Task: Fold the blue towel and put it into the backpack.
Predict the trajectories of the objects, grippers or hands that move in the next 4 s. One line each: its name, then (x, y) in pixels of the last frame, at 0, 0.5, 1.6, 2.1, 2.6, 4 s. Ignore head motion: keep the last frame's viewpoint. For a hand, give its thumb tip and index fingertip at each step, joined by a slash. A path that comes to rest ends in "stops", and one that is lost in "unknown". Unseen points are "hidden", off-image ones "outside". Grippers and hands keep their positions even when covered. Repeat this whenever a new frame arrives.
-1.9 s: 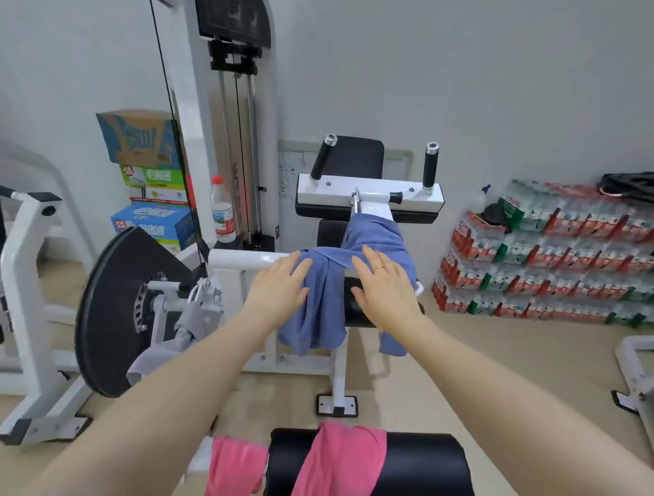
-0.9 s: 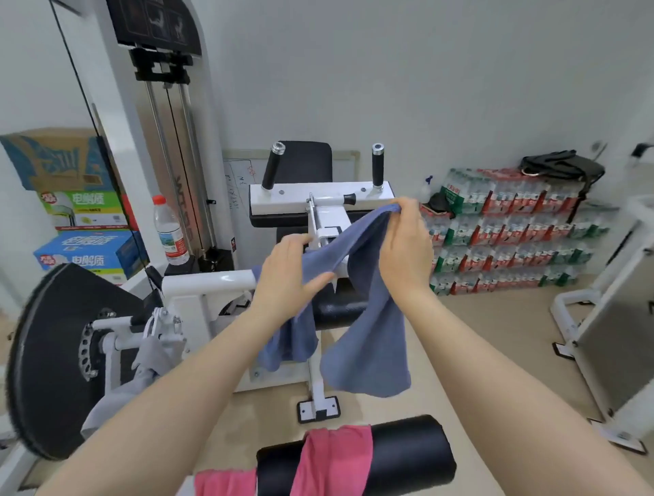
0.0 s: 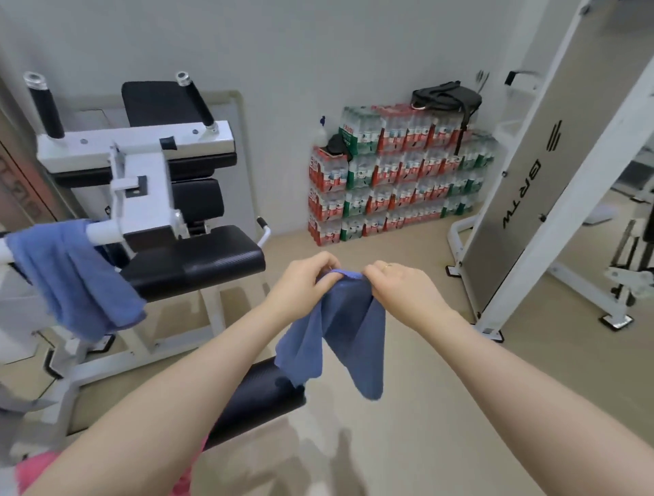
blue towel: (340, 322) (419, 274) (431, 134) (414, 113) (395, 91) (381, 98)
left hand: (339, 270)/(338, 273) (402, 215)/(401, 219) (416, 120)/(415, 122) (398, 101)/(398, 105) (381, 77)/(382, 79) (358, 98)/(358, 101)
right hand: (395, 306)/(386, 292) (434, 231)/(430, 226) (447, 111)/(443, 117) (426, 96)/(423, 100) (405, 74)/(404, 79) (353, 87)/(354, 87)

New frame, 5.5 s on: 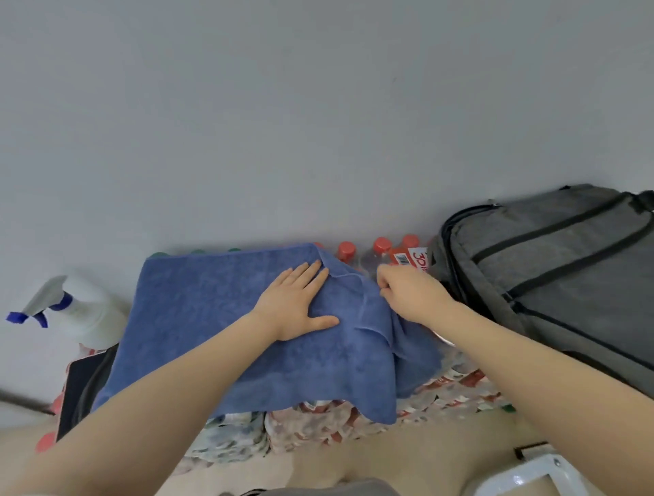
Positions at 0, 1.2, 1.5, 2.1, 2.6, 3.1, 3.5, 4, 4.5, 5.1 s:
blue towel: (276, 332) (274, 332) (229, 342) (209, 350) (160, 346) (138, 358) (135, 390) outside outside (272, 346)
left hand: (340, 319)/(327, 262) (286, 273)/(285, 249) (142, 266)/(157, 256) (149, 290)/(162, 299) (118, 257)/(117, 265) (97, 250)/(131, 258) (119, 290)/(113, 308) (114, 430)/outside (122, 467)/(131, 487) (164, 253)/(170, 268)
right hand: (384, 284)/(383, 287) (299, 208)/(310, 213) (170, 217)/(176, 224) (146, 291)/(147, 278) (126, 268)/(119, 273) (105, 256)/(117, 258) (116, 292)/(131, 302) (340, 461)/(367, 486) (462, 440)/(453, 429) (373, 258)/(370, 259)

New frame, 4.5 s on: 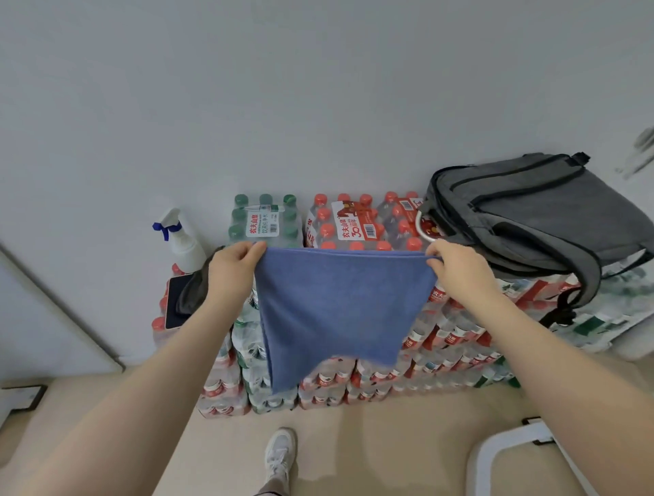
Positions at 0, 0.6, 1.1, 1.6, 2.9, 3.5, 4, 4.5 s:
blue towel: (342, 305) (319, 237) (311, 238) (315, 238) (321, 238) (321, 241) (320, 239) (324, 242)
left hand: (259, 240)/(257, 262) (255, 178)/(260, 186) (261, 186)/(257, 182) (285, 208)/(276, 193) (262, 270)/(265, 277) (255, 286)/(264, 280) (257, 285)/(264, 277) (250, 287)/(257, 280)
right hand: (433, 252)/(429, 253) (384, 185)/(382, 190) (351, 184)/(351, 183) (344, 214)/(350, 200) (387, 261)/(385, 261) (388, 276)/(391, 274) (368, 278)/(376, 275) (403, 263)/(402, 261)

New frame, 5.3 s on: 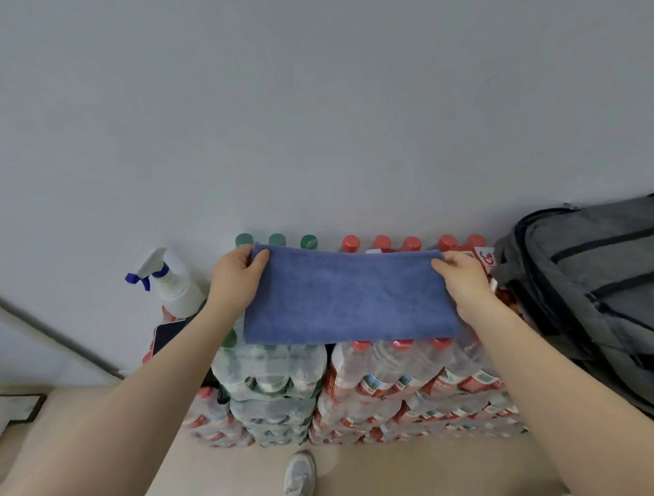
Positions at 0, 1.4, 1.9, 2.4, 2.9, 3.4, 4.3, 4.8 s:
blue towel: (349, 297) (357, 287) (371, 287) (385, 287) (353, 288) (350, 282) (396, 289) (395, 283)
left hand: (264, 250)/(259, 271) (342, 276)/(311, 241) (430, 303)/(394, 254) (378, 276)/(383, 244) (351, 272)/(365, 261) (341, 262)/(329, 256) (412, 266)/(415, 281) (415, 318)/(410, 256)
right hand: (431, 260)/(426, 259) (407, 274)/(422, 252) (451, 262)/(453, 266) (406, 251)/(411, 250) (369, 262)/(383, 262) (351, 280)/(374, 249) (425, 293)/(411, 285) (410, 298)/(416, 266)

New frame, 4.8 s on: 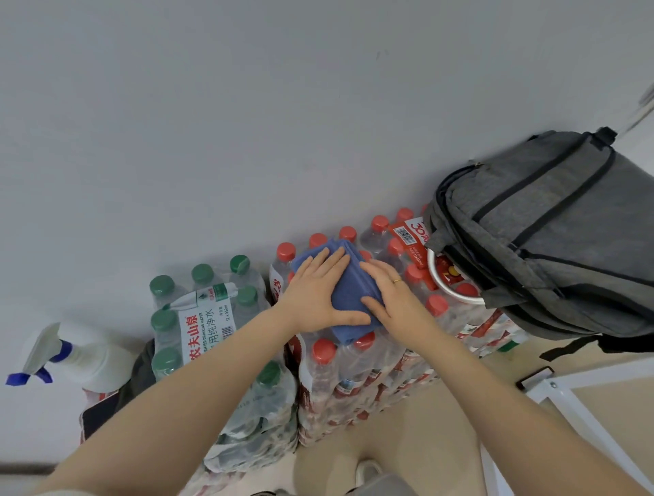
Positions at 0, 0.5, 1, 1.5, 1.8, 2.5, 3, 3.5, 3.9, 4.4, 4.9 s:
blue towel: (342, 289) (335, 287) (375, 285) (373, 282) (382, 254) (382, 254) (382, 254) (382, 254) (382, 254) (396, 279) (555, 207)
gray backpack: (544, 235) (544, 235) (544, 235) (544, 235) (616, 233) (588, 236) (576, 237) (596, 231) (609, 231) (611, 238) (622, 236)
left hand: (371, 319)/(350, 251) (336, 343)/(348, 273) (371, 308)/(383, 254) (346, 281)/(372, 273) (460, 253)/(498, 221) (585, 138)/(583, 128) (528, 165)/(506, 164) (550, 220)/(559, 201) (500, 203)/(515, 174) (370, 255)/(328, 241) (516, 181)/(496, 175)
right hand: (361, 295)/(358, 260) (388, 330)/(359, 290) (407, 282)/(397, 263) (440, 301)/(422, 279) (537, 301)/(543, 261) outside (639, 225)/(630, 224) (615, 214)/(611, 195) (527, 222)/(537, 194) (501, 221)/(516, 192) (532, 215)/(524, 178)

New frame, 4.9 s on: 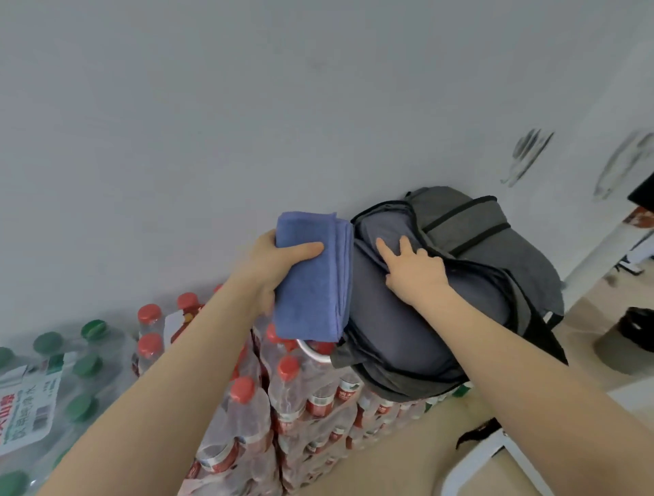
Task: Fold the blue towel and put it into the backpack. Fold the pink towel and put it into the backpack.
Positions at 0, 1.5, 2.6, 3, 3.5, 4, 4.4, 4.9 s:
blue towel: (313, 276) (361, 243) (359, 253) hidden hidden hidden hidden hidden
gray backpack: (445, 291) (416, 281) (436, 282) (436, 282) hidden hidden hidden hidden
left hand: (323, 244)/(314, 237) (366, 281)/(376, 270) (234, 314)/(239, 301) outside unknown
right hand: (387, 269)/(379, 232) (406, 255)/(416, 212) (273, 315)/(266, 291) outside unknown

